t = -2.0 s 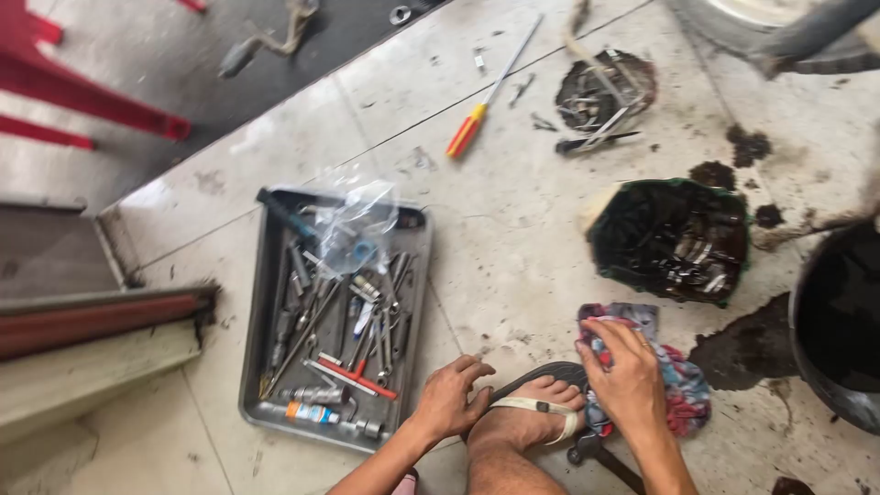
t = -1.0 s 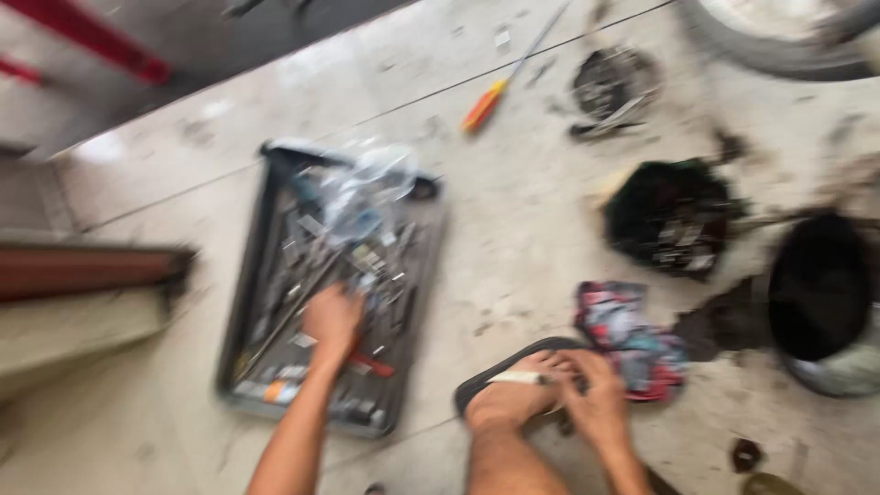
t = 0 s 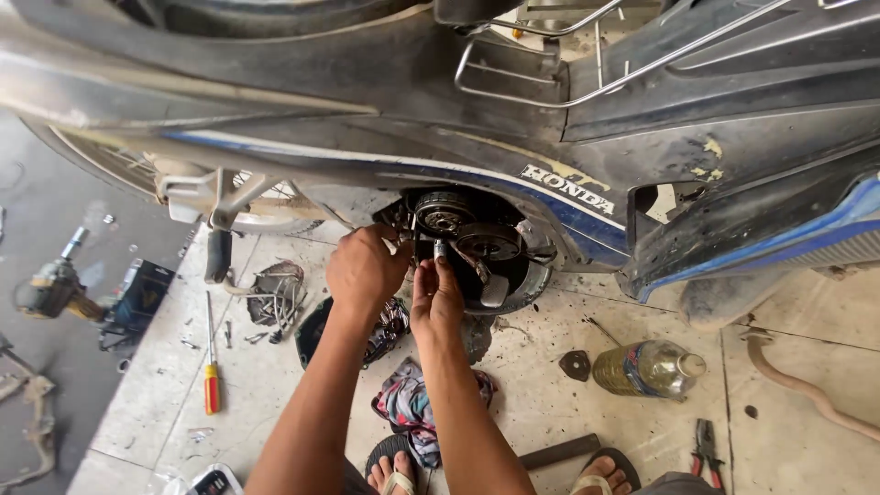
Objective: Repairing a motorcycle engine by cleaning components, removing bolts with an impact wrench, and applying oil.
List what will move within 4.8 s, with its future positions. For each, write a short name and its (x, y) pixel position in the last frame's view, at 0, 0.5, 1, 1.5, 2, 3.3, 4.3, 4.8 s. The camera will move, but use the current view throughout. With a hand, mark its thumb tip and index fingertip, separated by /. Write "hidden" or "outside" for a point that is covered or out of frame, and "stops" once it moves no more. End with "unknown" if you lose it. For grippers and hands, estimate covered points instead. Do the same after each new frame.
chrome socket with blue band: (440, 250) (450, 223) (448, 221) (445, 217) (443, 216) (440, 218) (439, 220) (436, 213)
red and blue patterned rag: (419, 406) (419, 406) (419, 406) (419, 406) (419, 406) (419, 406) (419, 406) (428, 386)
left hand: (408, 252)/(394, 245) (402, 249)/(392, 241) (390, 246)/(382, 238) (386, 248)/(382, 239) (384, 250)/(381, 244) (387, 247)/(380, 242) (386, 252)/(380, 242) (177, 372)/(157, 346)
right hand: (440, 258)/(443, 261) (448, 234)/(446, 239) (450, 231)/(449, 238) (451, 231)/(444, 236) (456, 230)/(440, 231) (450, 230)/(440, 233) (448, 232)/(443, 232) (412, 416)/(403, 379)

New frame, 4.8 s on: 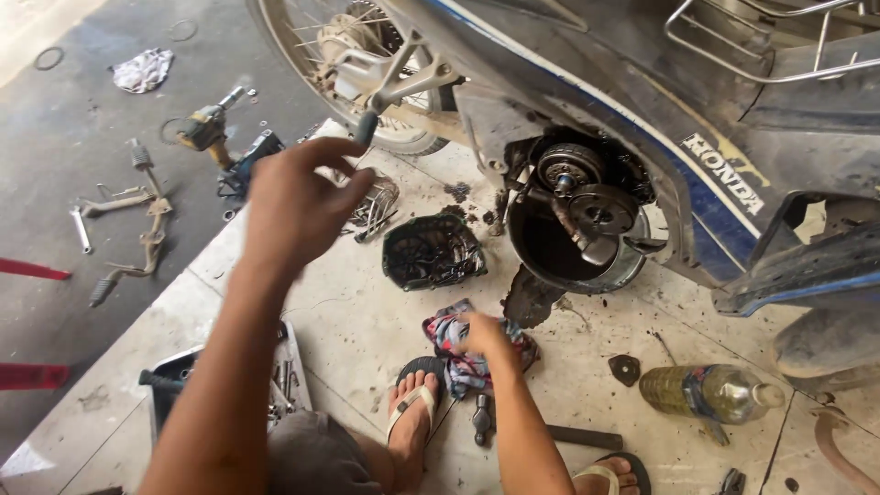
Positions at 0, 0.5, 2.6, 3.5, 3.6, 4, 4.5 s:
red and blue patterned rag: (470, 346) (480, 388) (463, 349) (485, 356) stops
left hand: (368, 178)/(359, 157) (428, 424)/(443, 394) unknown
right hand: (453, 357)/(457, 325) (511, 344)/(525, 341) (464, 367)/(477, 350) (452, 268)/(441, 262) (443, 269)/(439, 268) (443, 267)/(441, 267) (441, 247)/(446, 237)

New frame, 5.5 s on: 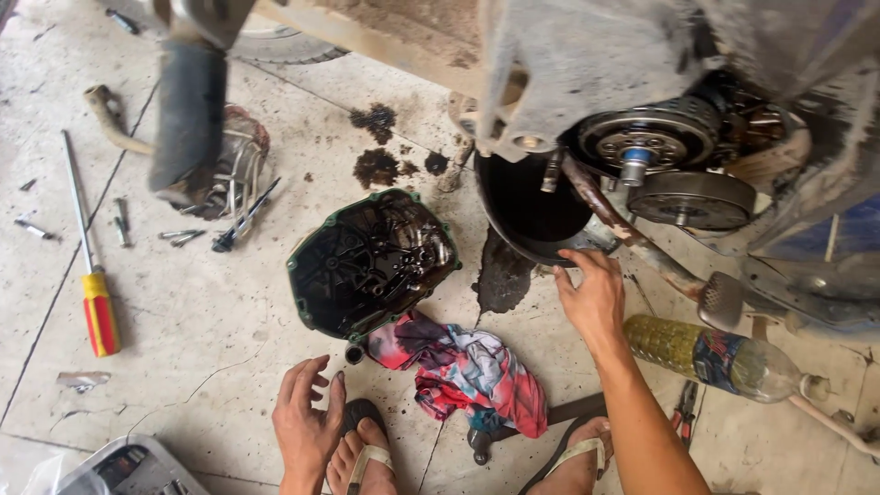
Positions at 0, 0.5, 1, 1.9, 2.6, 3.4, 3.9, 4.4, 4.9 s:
plastic bottle of yellow liquid: (718, 362) (718, 362) (718, 362) (718, 362) (718, 362) (718, 362) (718, 362) (683, 378) (707, 434)
small metal lock nut: hidden hidden hidden hidden (522, 193) (530, 214) hidden hidden hidden
left hand: (339, 381)/(326, 361) (324, 380)/(311, 365) (314, 380)/(302, 368) (310, 381)/(297, 369) (313, 384)/(300, 370) (319, 380)/(306, 367) (480, 394)/(492, 368) (669, 417)/(648, 393) (673, 457)/(663, 403)
right hand: (558, 272)/(561, 254) (560, 222)/(566, 202) (517, 214)/(528, 202) (515, 182)/(506, 177) (529, 226)/(530, 206) (538, 213)/(537, 210) (544, 222)/(538, 224) (517, 247)/(518, 254) (529, 244)/(527, 240)

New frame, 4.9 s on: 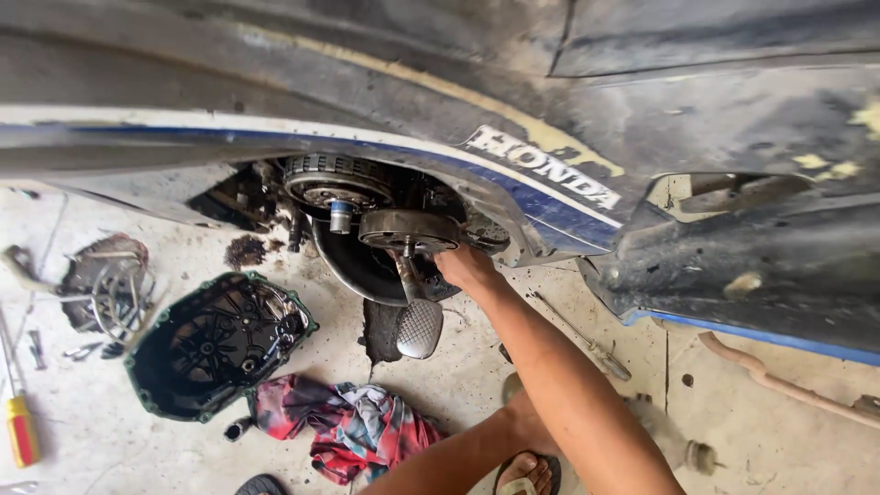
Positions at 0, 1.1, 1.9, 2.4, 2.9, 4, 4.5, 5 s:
plastic bottle of yellow liquid: (639, 433) (350, 384) (346, 393) (341, 382) (328, 379) (341, 378) (350, 380) (336, 382)
left hand: (581, 470)/(586, 404) (378, 378)/(367, 349) (381, 387)/(364, 340) (378, 374)/(354, 339) (382, 355)/(345, 338) (395, 357)/(361, 337) (401, 359)/(366, 339) (391, 356)/(359, 336)
right hand: (444, 256)/(446, 253) (413, 232)/(395, 218) (430, 234)/(429, 234) (417, 230)/(414, 217) (416, 246)/(402, 230) (411, 232)/(408, 225) (434, 219)/(413, 218) (401, 216)/(397, 227)

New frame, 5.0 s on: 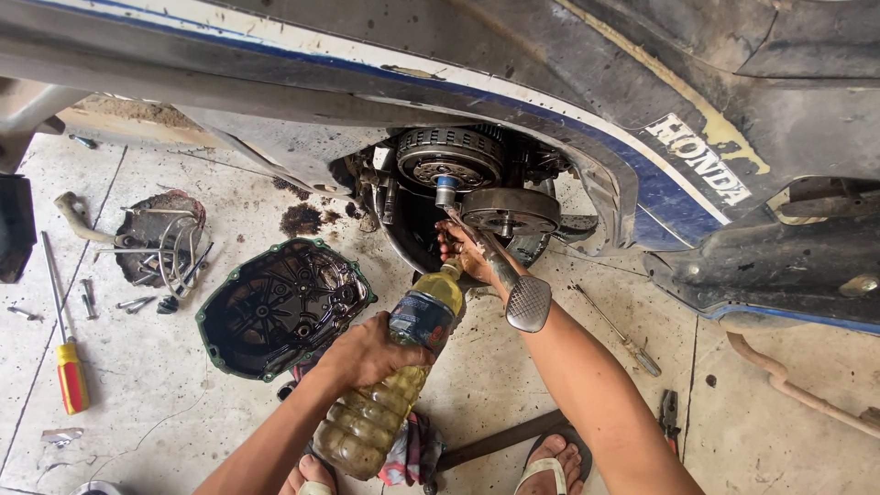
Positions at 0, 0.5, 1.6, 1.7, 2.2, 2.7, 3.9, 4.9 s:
plastic bottle of yellow liquid: (390, 374) (383, 372) (384, 379) (382, 380) (371, 375) (373, 382) (367, 371) (365, 372)
left hand: (446, 354)/(406, 332) (433, 354)/(401, 327) (439, 367)/(402, 344) (441, 368)/(401, 345) (428, 356)/(385, 339) (416, 364)/(400, 327) (422, 353)/(385, 329) (418, 354)/(371, 330)
right hand: (447, 218)/(441, 228) (464, 231)/(451, 240) (448, 224)/(444, 232) (440, 230)/(447, 250) (439, 252)/(449, 253) (432, 260)/(423, 245) stops

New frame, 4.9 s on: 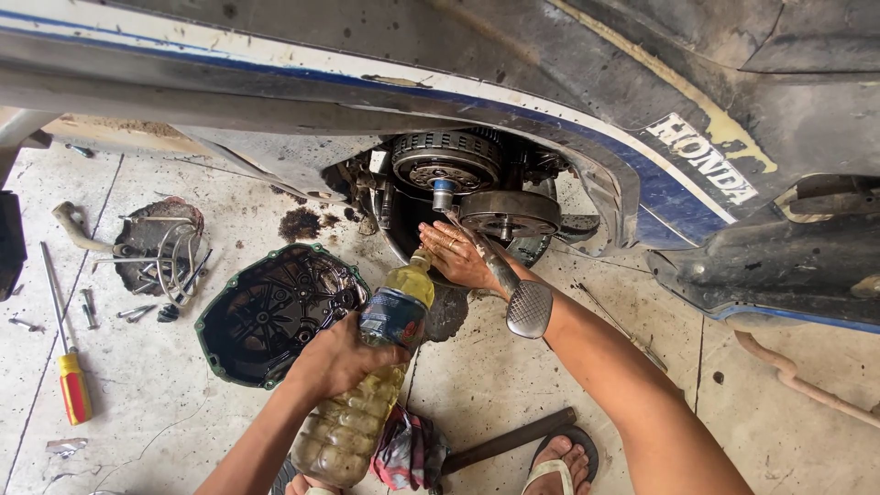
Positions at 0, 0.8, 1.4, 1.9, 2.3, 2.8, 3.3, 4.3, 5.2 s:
plastic bottle of yellow liquid: (364, 375) (365, 380) (371, 377) (370, 383) (380, 389) (368, 382) (431, 392) (496, 409) (485, 423)
small metal lock nut: hidden hidden hidden hidden (443, 233) hidden hidden (521, 246) (504, 247)
left hand: (417, 357)/(370, 332) (418, 364)/(376, 339) (425, 363)/(382, 336) (413, 372)/(376, 345) (416, 387)/(383, 356) (406, 367)/(362, 348) (442, 432)/(419, 350) (477, 424)/(489, 360) (504, 261)/(496, 245)
right hand: (429, 254)/(421, 248) (444, 229)/(441, 223) (444, 226)/(435, 229) (438, 229)/(436, 238) (461, 226)/(433, 214) (448, 248)/(446, 245) (504, 268)/(494, 260) (525, 259)/(530, 245) (518, 274)/(515, 262)

